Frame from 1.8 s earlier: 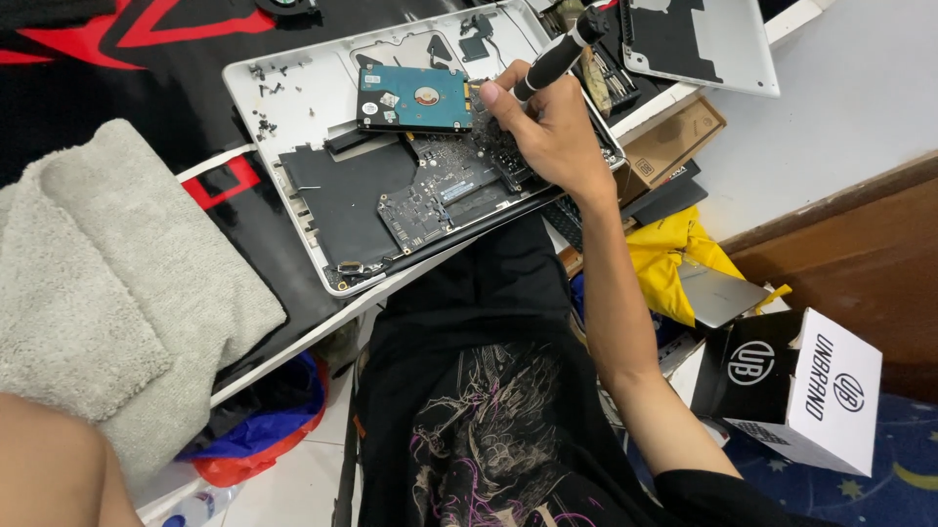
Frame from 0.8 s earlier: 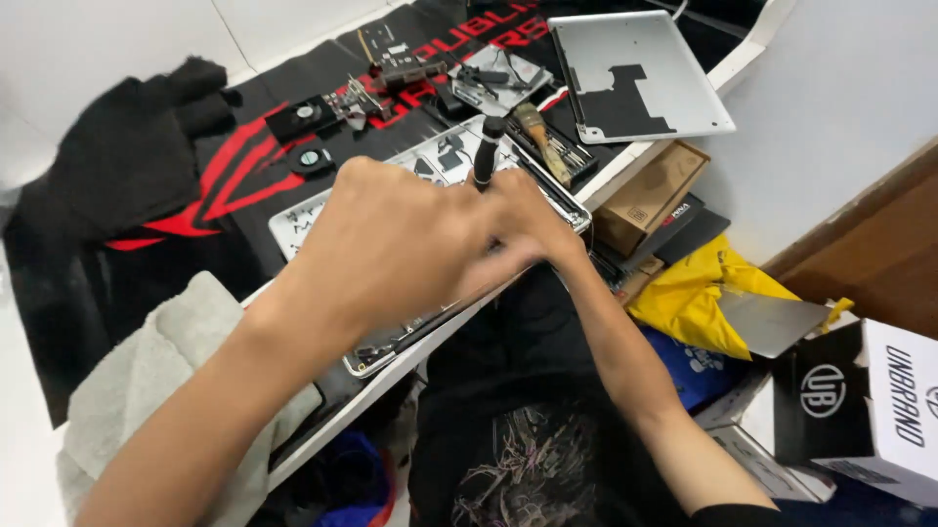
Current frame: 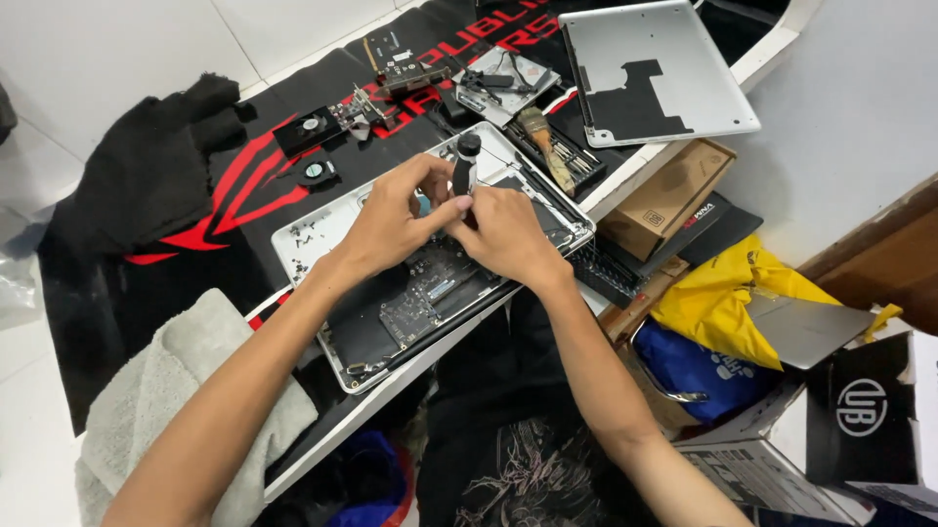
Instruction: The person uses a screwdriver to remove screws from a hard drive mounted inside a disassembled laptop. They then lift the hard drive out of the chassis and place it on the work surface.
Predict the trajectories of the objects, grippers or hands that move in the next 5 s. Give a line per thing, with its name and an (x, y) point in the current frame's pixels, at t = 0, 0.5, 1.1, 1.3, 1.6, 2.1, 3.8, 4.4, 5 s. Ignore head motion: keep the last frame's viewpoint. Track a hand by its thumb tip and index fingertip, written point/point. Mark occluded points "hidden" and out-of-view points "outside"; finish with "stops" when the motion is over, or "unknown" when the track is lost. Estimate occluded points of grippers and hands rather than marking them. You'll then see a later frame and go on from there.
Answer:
black and silver screwdriver: (463, 173) (438, 176) (448, 189) (444, 187) (464, 196) (436, 185) (417, 187) (412, 190) (402, 189)
blue laptop hard drive: (418, 205) (384, 215) (381, 212) (380, 212) (356, 225) (355, 221) (342, 235) stops
left hand: (466, 199)/(455, 181) (448, 220)/(432, 199) (445, 229)/(421, 217) (442, 237)/(424, 217) (447, 251)/(424, 219) (444, 253)/(425, 222) (441, 217)/(438, 196) (440, 219)/(437, 196) (437, 220)/(445, 217)
right hand: (449, 212)/(472, 224) (449, 218)/(449, 206) (441, 224)/(436, 182) (443, 228)/(445, 185) (436, 215)/(426, 190) (422, 237)/(445, 215) unknown

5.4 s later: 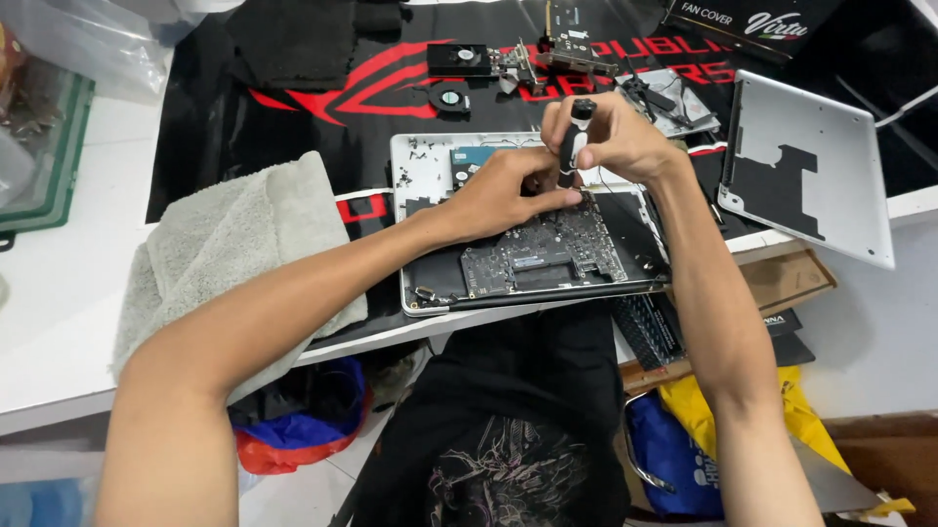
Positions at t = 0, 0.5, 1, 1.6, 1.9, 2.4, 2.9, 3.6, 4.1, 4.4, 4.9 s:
left hand: (579, 200)/(547, 197) (571, 192)/(570, 188) (577, 198)/(564, 195) (569, 192)/(560, 187) (569, 195)/(560, 190) (575, 206)/(561, 197) (572, 209)/(562, 197) (570, 205)/(561, 192) (559, 194)/(555, 174) (571, 190)/(570, 161) (565, 191)/(567, 175)
right hand: (579, 158)/(561, 148) (576, 152)/(552, 143) (584, 150)/(560, 147) (540, 129)/(567, 160) (566, 130)/(585, 163) (555, 143)/(567, 152) (565, 139)/(587, 155) (576, 144)/(590, 164) (577, 140)/(593, 161) (566, 138)/(585, 149) (564, 145)/(579, 149)

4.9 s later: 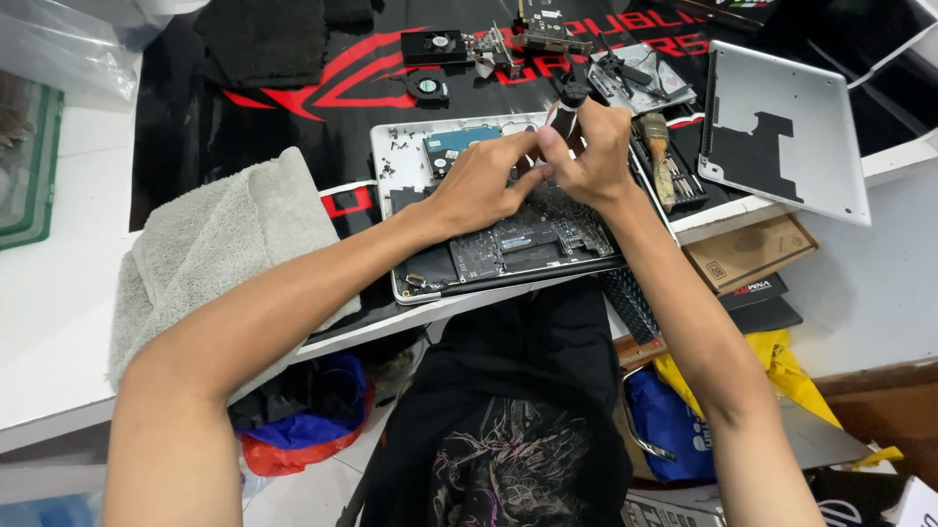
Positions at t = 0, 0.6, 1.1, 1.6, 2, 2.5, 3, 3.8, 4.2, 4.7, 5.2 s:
black and silver screwdriver: (561, 122) (565, 121) (565, 122) (559, 118) (551, 118) (552, 118) (551, 116) (534, 114) (540, 117) (532, 114) (532, 117)
left hand: (547, 172)/(548, 156) (551, 173)/(551, 146) (553, 170)/(546, 143) (552, 167)/(543, 140) (553, 165)/(540, 134) (548, 164)/(540, 136) (549, 163)/(545, 135) (529, 150)/(528, 129) (530, 152)/(530, 130) (529, 153)/(526, 141) (520, 156)/(523, 150)
right hand: (542, 125)/(559, 129) (542, 121)/(556, 133) (542, 127)/(545, 120) (542, 121)/(554, 129) (540, 124)/(562, 134) (536, 127)/(561, 132) (542, 126)/(562, 132) (524, 122)/(546, 122) (517, 124)/(531, 109) (517, 125)/(545, 126) (518, 131)/(533, 116)

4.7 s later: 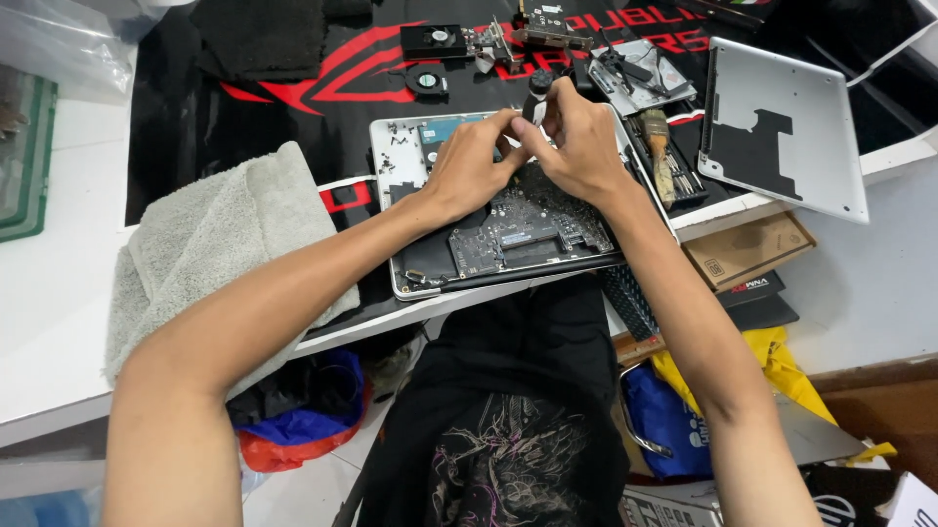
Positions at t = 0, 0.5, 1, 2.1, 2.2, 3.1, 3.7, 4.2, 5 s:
black and silver screwdriver: (532, 110) (532, 113) (547, 103) (542, 106) (544, 109) (549, 117) stops
left hand: (529, 149)/(526, 137) (520, 152)/(523, 146) (538, 143)/(536, 136) (533, 163)/(528, 158) (533, 165)/(525, 162) (535, 172)/(528, 166) (537, 173)/(529, 167) (540, 168)/(544, 141) (545, 171)/(544, 137)

